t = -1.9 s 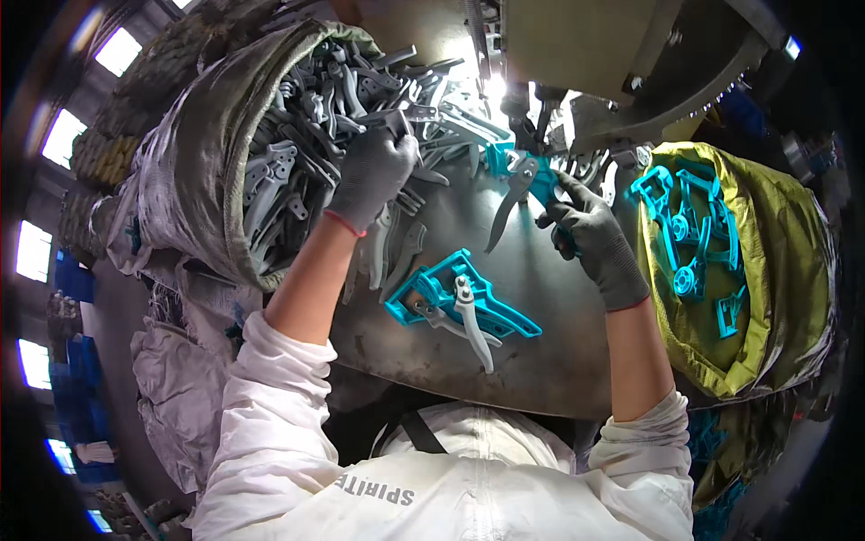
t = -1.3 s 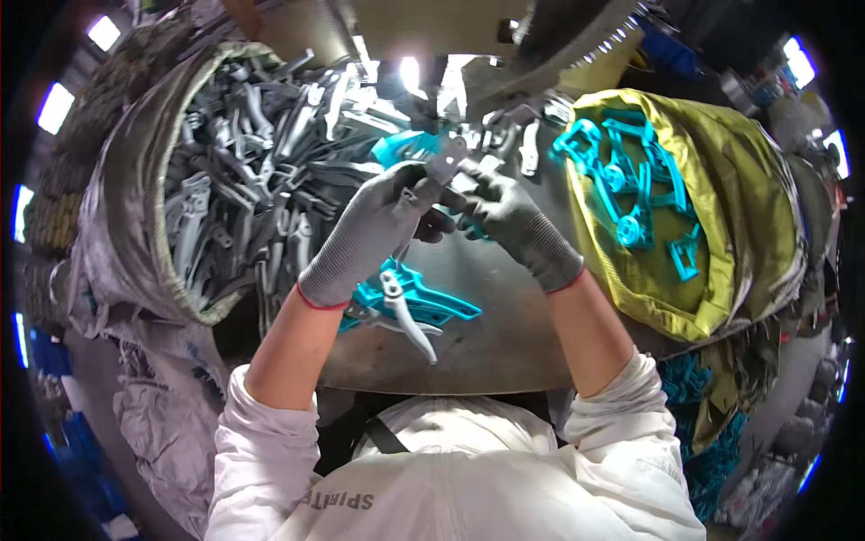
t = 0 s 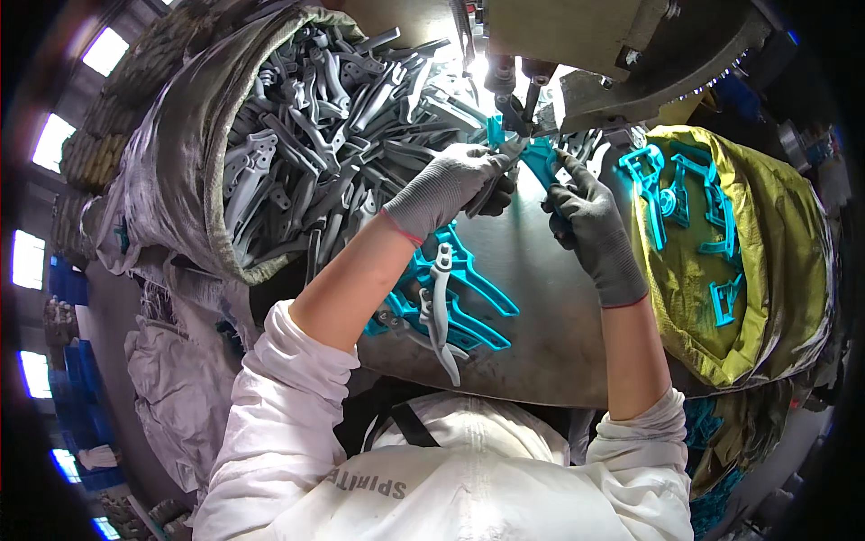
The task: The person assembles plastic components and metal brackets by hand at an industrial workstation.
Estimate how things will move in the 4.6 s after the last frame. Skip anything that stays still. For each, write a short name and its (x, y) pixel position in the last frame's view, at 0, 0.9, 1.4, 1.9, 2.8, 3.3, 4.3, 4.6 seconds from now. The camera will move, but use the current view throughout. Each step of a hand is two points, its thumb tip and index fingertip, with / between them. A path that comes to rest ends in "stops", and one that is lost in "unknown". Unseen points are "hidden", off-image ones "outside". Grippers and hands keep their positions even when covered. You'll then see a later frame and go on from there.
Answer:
teal plastic frame: (538, 158) (523, 163) (501, 148) (477, 271) stops
grey lever handle: (492, 179) (506, 196) (556, 197) (476, 287) stops
teal plastic frame: (674, 193) (674, 193) (674, 193) (655, 202) (527, 161) (530, 152) (484, 208) (484, 208)
grey lever handle: hidden (425, 138) (530, 170) (485, 167) (498, 180) (500, 175) (475, 226) (467, 241)
teal plastic frame: (646, 176) (646, 176) (646, 176) (646, 176) (646, 176) (646, 176) (634, 170) (616, 162)
grey lever handle: hidden hidden hidden hidden hidden hidden (492, 182) (493, 161)
left hand: (512, 154)/(511, 174) (422, 157)/(413, 139) (525, 178)/(526, 193) (492, 158)/(497, 177) (484, 174)/(478, 170) (414, 134)/(424, 115) (499, 185)/(503, 190) (507, 154)/(509, 170)
right hand: (554, 192)/(555, 159) (552, 207)/(547, 175) (556, 212)/(548, 188) (681, 209)/(673, 187) (541, 188)/(540, 160) (548, 187)/(549, 157) (601, 194)/(615, 196) (630, 196)/(632, 163)

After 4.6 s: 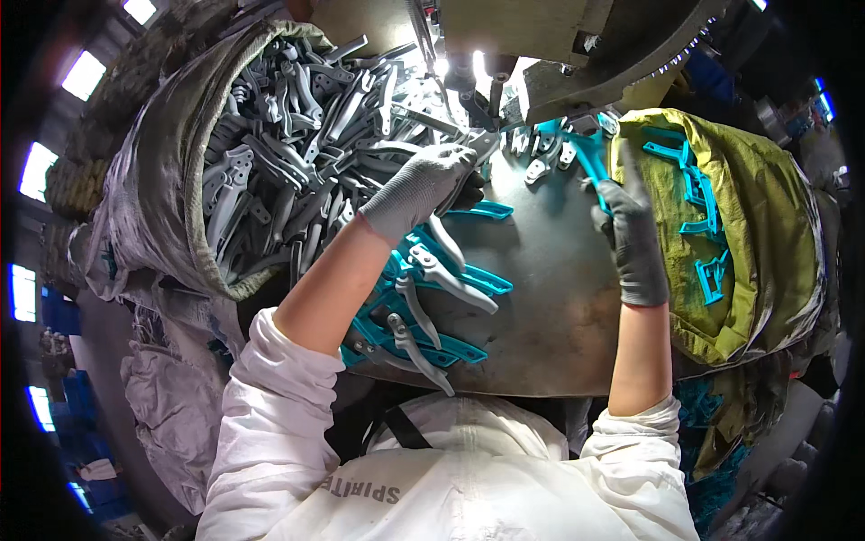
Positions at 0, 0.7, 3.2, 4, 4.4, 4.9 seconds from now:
teal plastic frame: (585, 149) (495, 156) (447, 235) stops
grey lever handle: (465, 160) (471, 177) (429, 270) stops
teal plastic frame: (711, 277) (711, 277) (498, 155) (494, 165) (470, 233) (470, 233)
grey lever handle: hidden hidden hidden (387, 139) (485, 179) (467, 162)
left hand: (477, 151)/(482, 167) (428, 159)/(423, 155) (438, 165)/(442, 165) (414, 161)/(403, 170) (480, 180)/(484, 189) (469, 156)/(478, 174)
right hand: (605, 183)/(605, 149) (520, 190)/(518, 160) (510, 183)/(508, 154) (514, 195)/(504, 168) (528, 203)/(521, 180) (695, 225)/(688, 221)

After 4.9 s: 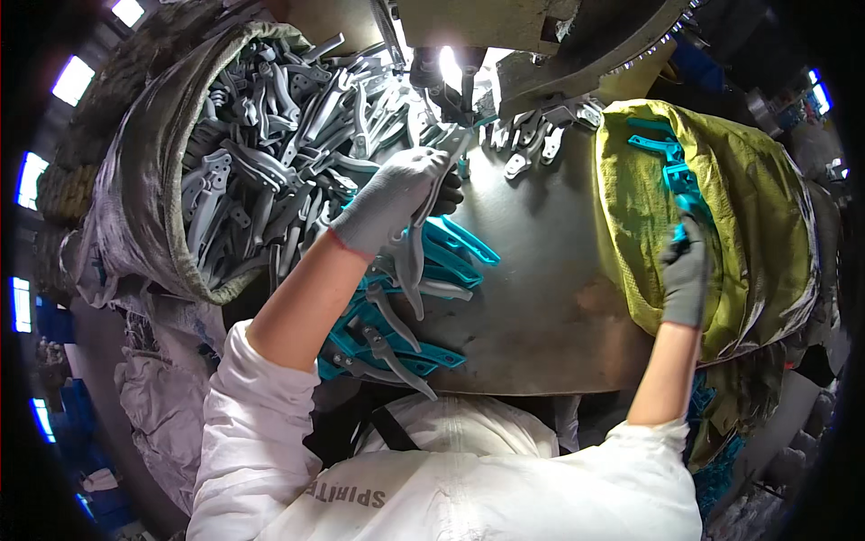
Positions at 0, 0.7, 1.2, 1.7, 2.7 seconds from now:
teal plastic frame: (370, 291) (370, 291) (370, 291) (370, 291) (361, 260)
teal plastic frame: (443, 273) (443, 273) (443, 273) (443, 273) (408, 239)
teal plastic frame: (445, 257) (445, 257) (445, 257) (445, 257) (417, 212)
teal plastic frame: (430, 241) (430, 241) (430, 241) (430, 241) (428, 214)
teal plastic frame: (449, 233) (449, 233) (449, 233) (449, 233) (455, 212)
teal plastic frame: (689, 210) (475, 151) (476, 144) (469, 161) (378, 288)
grey lever handle: (443, 160) (451, 170) (456, 168) (468, 193) hidden
teal frame with grey lever: (388, 354) (388, 354) (388, 354) (388, 354) (404, 327)
teal frame with grey lever: (339, 361) (339, 361) (339, 361) (333, 354) (422, 355)
left hand: (444, 153)/(455, 171) (458, 170)/(456, 176) (335, 378)/(350, 378) (346, 364)/(368, 357) (433, 331)/(391, 262)
right hand: (684, 219)/(677, 215) (490, 182)/(492, 147) (502, 176)/(501, 144) (505, 191)/(494, 166) (490, 290)/(474, 236)

